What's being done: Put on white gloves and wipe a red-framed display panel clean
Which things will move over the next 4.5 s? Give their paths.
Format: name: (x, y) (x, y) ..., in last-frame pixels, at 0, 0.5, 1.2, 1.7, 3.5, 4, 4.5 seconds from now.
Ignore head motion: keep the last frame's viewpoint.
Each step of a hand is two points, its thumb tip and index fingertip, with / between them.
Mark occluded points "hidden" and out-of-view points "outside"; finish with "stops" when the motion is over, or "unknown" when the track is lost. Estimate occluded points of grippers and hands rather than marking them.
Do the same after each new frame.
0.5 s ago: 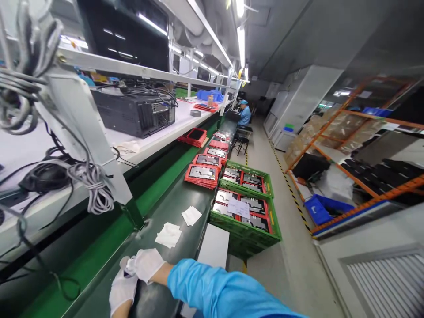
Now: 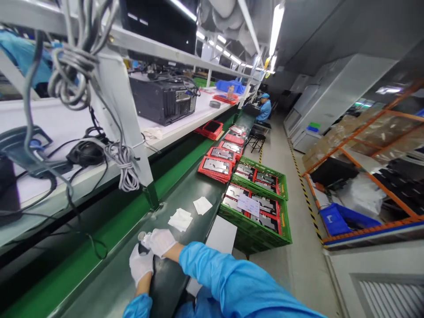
left hand: (149, 250)/(146, 242) (158, 279)/(156, 271) stops
right hand: (149, 245)/(149, 247) (149, 238)/(151, 238) (145, 237)/(153, 238) (153, 232)/(152, 236) (261, 194)/(259, 196) (235, 172)/(233, 173) (230, 170)/(226, 172)

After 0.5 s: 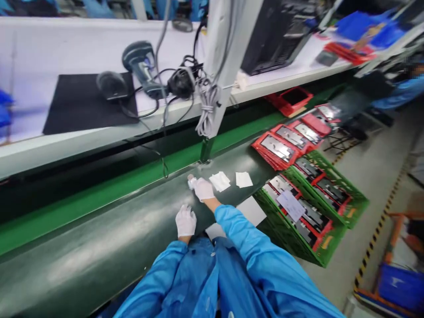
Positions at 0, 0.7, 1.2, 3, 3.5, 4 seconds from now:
stack of display panels in red bubble wrap: (276, 149) (276, 149) (276, 149) (276, 149) (268, 155) (269, 155)
right hand: (194, 184)/(194, 185) (191, 181)/(195, 185) (199, 182)/(198, 184) (318, 207)/(313, 206) (296, 168)/(291, 168) (290, 162)/(283, 163)

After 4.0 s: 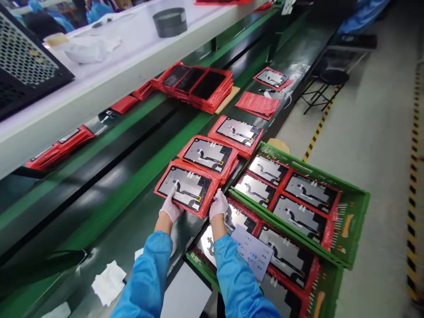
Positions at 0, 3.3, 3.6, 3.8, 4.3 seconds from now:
stack of display panels in red bubble wrap: (186, 187) outside outside outside outside
left hand: (174, 187)/(179, 188) outside outside outside outside

